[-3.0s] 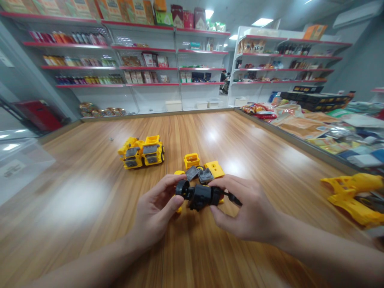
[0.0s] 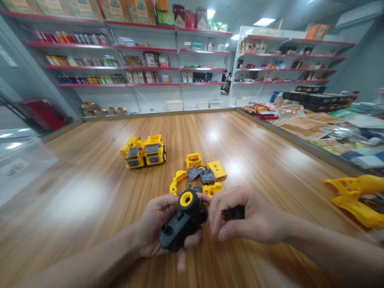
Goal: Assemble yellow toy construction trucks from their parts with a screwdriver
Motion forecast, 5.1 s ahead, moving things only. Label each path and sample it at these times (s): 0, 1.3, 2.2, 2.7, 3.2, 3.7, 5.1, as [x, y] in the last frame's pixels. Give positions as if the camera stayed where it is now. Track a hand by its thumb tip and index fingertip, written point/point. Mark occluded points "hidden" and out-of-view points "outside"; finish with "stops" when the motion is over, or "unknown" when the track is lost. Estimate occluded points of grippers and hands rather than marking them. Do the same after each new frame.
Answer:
black toy truck chassis: [182, 223] [188, 234] [190, 220] [191, 219] [190, 224] [189, 224] [191, 221]
black screwdriver: [234, 213] [231, 212] [221, 206] [220, 208] [222, 213] [221, 213] [220, 210]
left hand: [188, 199]/[208, 205] [192, 218]/[205, 205] [198, 209]/[201, 193] [203, 215]/[201, 195] [204, 217]/[204, 198] [204, 216]/[205, 200] [203, 213]/[203, 197]
right hand: [218, 243]/[215, 239] [213, 213]/[207, 209] [218, 210]/[219, 214] [217, 212]/[220, 218] [216, 216]/[218, 222] [216, 215]/[220, 223] [214, 210]/[217, 217]

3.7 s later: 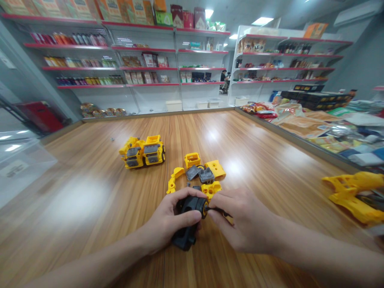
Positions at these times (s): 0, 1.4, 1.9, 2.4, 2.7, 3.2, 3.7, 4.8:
black toy truck chassis: [188, 222] [190, 219] [191, 219] [191, 221] [191, 220] [192, 214] [190, 220] [190, 221]
black screwdriver: [220, 211] [218, 208] [220, 209] [219, 211] [219, 210] [221, 209] [222, 207] [220, 220]
left hand: [203, 214]/[204, 198] [202, 212]/[202, 196] [202, 212]/[202, 196] [204, 214]/[204, 198] [203, 214]/[203, 198] [199, 218]/[197, 193] [195, 225]/[197, 197] [202, 220]/[202, 209]
right hand: [214, 213]/[218, 221] [213, 209]/[216, 215] [213, 210]/[218, 218] [212, 211]/[217, 218] [213, 210]/[219, 220] [216, 208]/[222, 218] [210, 213]/[220, 225] [214, 222]/[221, 229]

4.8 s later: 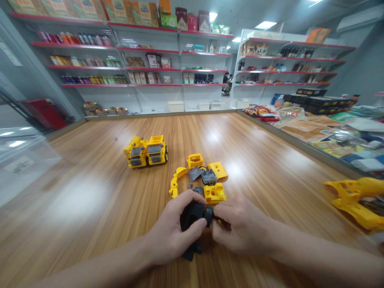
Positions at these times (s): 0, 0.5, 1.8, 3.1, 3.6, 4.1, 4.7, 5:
black toy truck chassis: [193, 222] [192, 221] [199, 211] [203, 207] [201, 195] [202, 218] [171, 180] [178, 189]
black screwdriver: [223, 222] [225, 214] [229, 210] [228, 208] [233, 201] [228, 213] [222, 205] [230, 186]
left hand: [205, 221]/[205, 210] [201, 216]/[203, 204] [190, 212]/[196, 198] [204, 225]/[199, 187] [200, 215]/[190, 178] [217, 260]/[214, 210] [184, 186]/[178, 173] [194, 203]/[188, 183]
right hand: [217, 223]/[224, 231] [213, 218]/[228, 227] [211, 229]/[211, 202] [216, 220]/[209, 200] [213, 209]/[213, 194] [211, 231]/[206, 209] [218, 205]/[217, 210] [224, 185]/[216, 181]

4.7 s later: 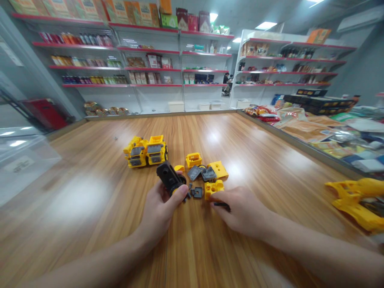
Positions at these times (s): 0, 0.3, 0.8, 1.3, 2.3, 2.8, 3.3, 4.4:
black toy truck chassis: [171, 180] [178, 190] [189, 207] [191, 210] [191, 209] [191, 215] stops
black screwdriver: [222, 206] [230, 186] [227, 186] [226, 184] [222, 188] [220, 188] [218, 188] [216, 193]
black wheel with yellow hub: hidden hidden hidden [203, 177] [207, 182] [209, 185] [208, 186] [205, 188]
yellow toy truck body block: [214, 190] [211, 202] stops
left hand: [184, 186]/[178, 173] [194, 203]/[188, 183] [200, 220]/[202, 206] [204, 224]/[208, 210] [203, 225]/[205, 210] [202, 249]/[208, 220] [203, 242]/[207, 218] [198, 242]/[205, 218]
right hand: [217, 206]/[217, 210] [223, 185]/[216, 181] [223, 185]/[211, 181] [226, 183]/[211, 172] [217, 187]/[208, 183] [219, 187]/[211, 186] [214, 191]/[213, 187] [210, 194]/[210, 188]

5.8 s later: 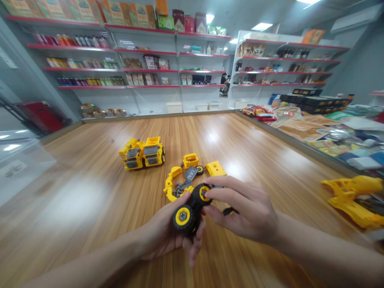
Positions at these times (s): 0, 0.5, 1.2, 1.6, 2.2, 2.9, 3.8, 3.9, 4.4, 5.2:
black toy truck chassis: [191, 214] [192, 213] [196, 218] [198, 224] [190, 237] [180, 237] [187, 244] stops
black screwdriver: [229, 210] [228, 205] [229, 196] [228, 197] [228, 209] [223, 207] [212, 213] [213, 212] [213, 214] [215, 217]
black wheel with yellow hub: [204, 194] [204, 192] [203, 188] [202, 191] [200, 204] [195, 209] [199, 214] [200, 214] [199, 216] [198, 217]
left hand: [188, 191]/[205, 221] [195, 203]/[206, 209] [194, 196]/[203, 198] [199, 208]/[207, 201] [194, 216]/[206, 205] [190, 204]/[201, 213] [202, 213]/[202, 221] [201, 214]/[201, 222] [198, 205]/[203, 208] [197, 201]/[200, 211]
right hand: [212, 209]/[207, 198] [212, 206]/[206, 195] [211, 196]/[208, 188] [210, 198]/[207, 191] [209, 216]/[205, 207] [208, 217]/[209, 204] [211, 214]/[216, 219] [211, 217]/[213, 217] [211, 219]/[209, 217] [210, 217]/[214, 222]

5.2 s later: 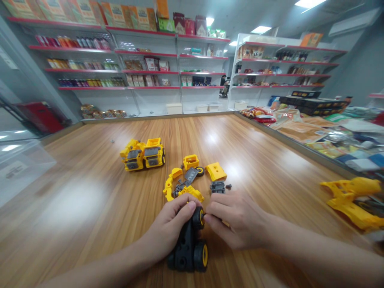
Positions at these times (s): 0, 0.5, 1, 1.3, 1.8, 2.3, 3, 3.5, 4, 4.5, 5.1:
black toy truck chassis: [185, 244] [185, 244] [185, 247] [185, 252] [184, 252] [185, 243] [184, 243] [185, 240] [184, 250] [185, 251] [192, 261]
black screwdriver: [215, 218] [216, 217] [217, 216] [220, 223] [223, 218] [214, 214] [214, 214] [211, 214] [221, 218] [224, 227] [228, 238]
black wheel with yellow hub: [199, 218] [199, 218] [200, 221] [200, 224] [199, 224] [198, 215] [198, 215] [197, 213] [199, 222] [199, 221] [197, 231]
left hand: [198, 202]/[201, 213] [198, 204]/[202, 214] [199, 205]/[202, 214] [199, 208]/[204, 218] [198, 209]/[203, 219] [196, 203]/[199, 210] [196, 201]/[199, 209] [195, 199]/[199, 206] [198, 206]/[201, 215] [198, 208]/[203, 215] [208, 238]/[208, 231]
right hand: [210, 218]/[215, 223] [208, 219]/[213, 226] [214, 224]/[211, 218] [216, 228]/[219, 231] [209, 228]/[213, 226] [209, 216]/[212, 223] [210, 220]/[207, 217] [209, 216]/[211, 219] [207, 224]/[226, 235] [205, 222]/[215, 239] [206, 230]/[220, 251]

